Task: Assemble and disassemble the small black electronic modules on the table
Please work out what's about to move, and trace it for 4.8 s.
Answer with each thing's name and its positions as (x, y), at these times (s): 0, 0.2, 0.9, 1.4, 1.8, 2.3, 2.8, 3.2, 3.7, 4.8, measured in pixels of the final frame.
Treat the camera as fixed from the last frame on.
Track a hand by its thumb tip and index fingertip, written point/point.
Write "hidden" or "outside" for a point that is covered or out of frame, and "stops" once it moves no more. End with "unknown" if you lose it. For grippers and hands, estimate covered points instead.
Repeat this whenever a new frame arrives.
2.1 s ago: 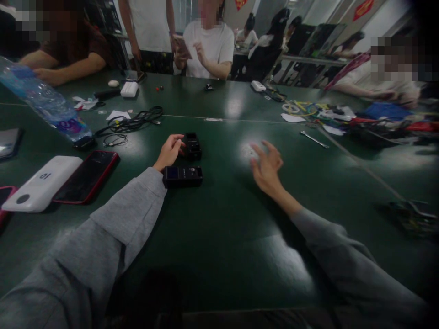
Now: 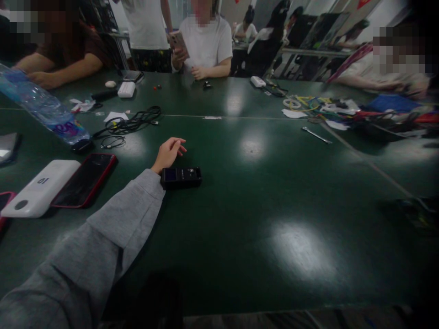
black plastic module casing: hidden hidden hidden (194, 151) (185, 156) (193, 150) (197, 147) (198, 148) (199, 148) (204, 141)
black plastic module casing: (181, 177) (181, 177) (181, 177) (181, 177) (183, 177) (194, 162) (198, 160) (198, 159) (199, 159) (194, 145)
left hand: (179, 142)/(184, 142) (179, 142)/(184, 142) (180, 142)/(185, 143) (175, 132)/(186, 138) (173, 131)/(188, 145) (173, 131)/(188, 142) (151, 126)/(162, 124) (201, 157)/(192, 136) (198, 170)/(194, 135) (184, 146)/(173, 126)

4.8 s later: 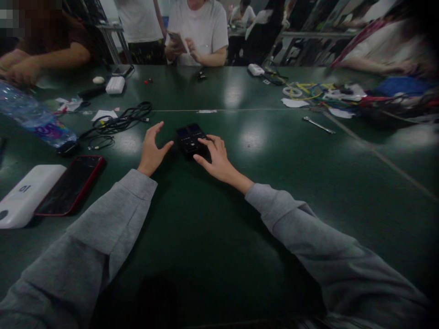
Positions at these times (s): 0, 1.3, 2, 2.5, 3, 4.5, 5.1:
black plastic module casing: (198, 137) (206, 136) (227, 132) (224, 131) (216, 134) (257, 102) (233, 128)
black plastic module casing: (187, 143) (184, 136) (189, 145) (199, 150) (204, 151) stops
left hand: (176, 143)/(163, 122) (184, 154)/(187, 139) (193, 161)/(192, 150) (202, 168)/(201, 156) (206, 171)/(206, 158) (208, 173)/(215, 156) (208, 173)/(215, 156)
right hand: (194, 157)/(198, 140) (204, 147)/(208, 139) (222, 143)/(229, 135) (219, 142)/(225, 127) (214, 140)/(216, 125) (251, 116)/(266, 94) (232, 136)/(236, 121)

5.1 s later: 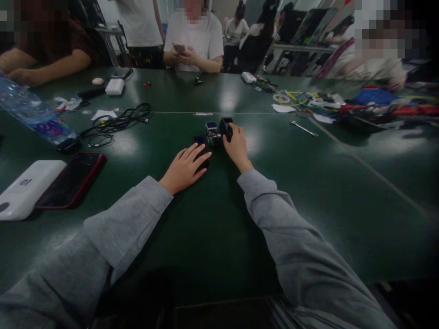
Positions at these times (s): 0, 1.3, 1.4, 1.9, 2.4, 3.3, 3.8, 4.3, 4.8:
black plastic module casing: (200, 149) (206, 148) (207, 135) (159, 121) (166, 135) (166, 135) (166, 135) (171, 133) (170, 134)
green circuit board with small screen: hidden hidden (209, 152) (209, 152) (202, 152) (194, 135) stops
left hand: (204, 169)/(211, 153) (214, 157)/(212, 138) (217, 150)/(215, 129) (171, 134)/(169, 118) (204, 164)/(208, 146) (200, 147)/(206, 142) (195, 144)/(199, 130) (185, 141)/(184, 134) (193, 148)/(197, 134)
right hand: (226, 137)/(230, 123) (232, 125)/(232, 120) (233, 125)/(233, 120) (235, 125)/(233, 121) (227, 128)/(227, 122) (209, 143)/(207, 128) (215, 135)/(214, 121) (223, 139)/(224, 126) (207, 144)/(205, 129)

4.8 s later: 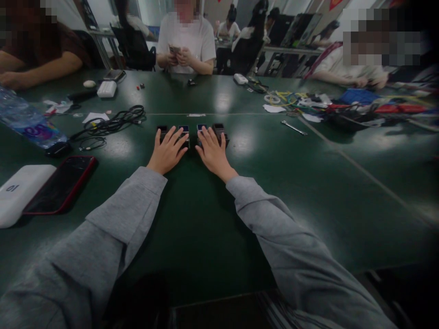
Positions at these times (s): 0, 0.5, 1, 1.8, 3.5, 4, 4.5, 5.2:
black plastic module casing: (220, 133) (219, 134) (217, 136) (218, 135) (283, 191) (334, 201) (413, 217) hidden
left hand: (187, 149)/(190, 135) (184, 146)/(186, 133) (154, 145)/(157, 137) stops
right hand: (200, 144)/(198, 130) (201, 144)/(202, 129) (219, 135)/(219, 129) (221, 134)/(222, 130) (272, 196)/(275, 172) unknown

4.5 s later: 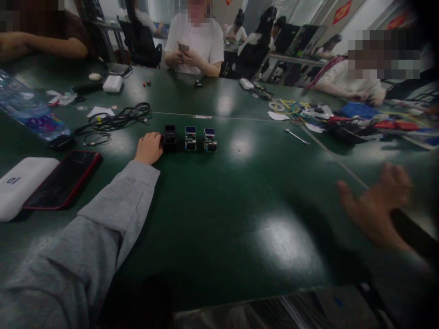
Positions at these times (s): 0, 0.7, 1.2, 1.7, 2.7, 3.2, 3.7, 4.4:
black plastic module casing: (415, 234) hidden hidden hidden hidden hidden (341, 193) (183, 202)
green circuit board with small screen: (210, 140) (213, 138) (215, 139) (214, 139) hidden hidden (344, 188) (180, 203)

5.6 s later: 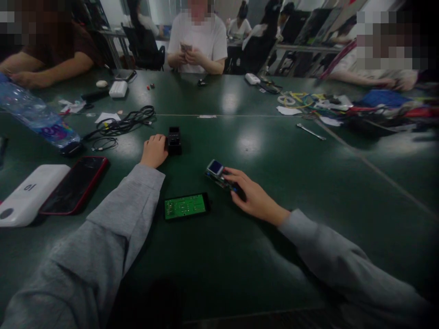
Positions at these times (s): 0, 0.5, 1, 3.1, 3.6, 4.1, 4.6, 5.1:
black plastic module casing: (174, 140) (174, 140) (174, 140) hidden (352, 181) (184, 170) (190, 173) (213, 144)
green circuit board with small screen: (224, 178) (288, 195) (412, 227) (412, 227) hidden hidden hidden hidden
left hand: (165, 147)/(168, 140) (164, 147)/(168, 140) (165, 147)/(168, 140) (184, 150)/(183, 151) (184, 150)/(184, 150) (174, 133)/(178, 138) (176, 135)/(179, 141) (176, 138)/(179, 142)

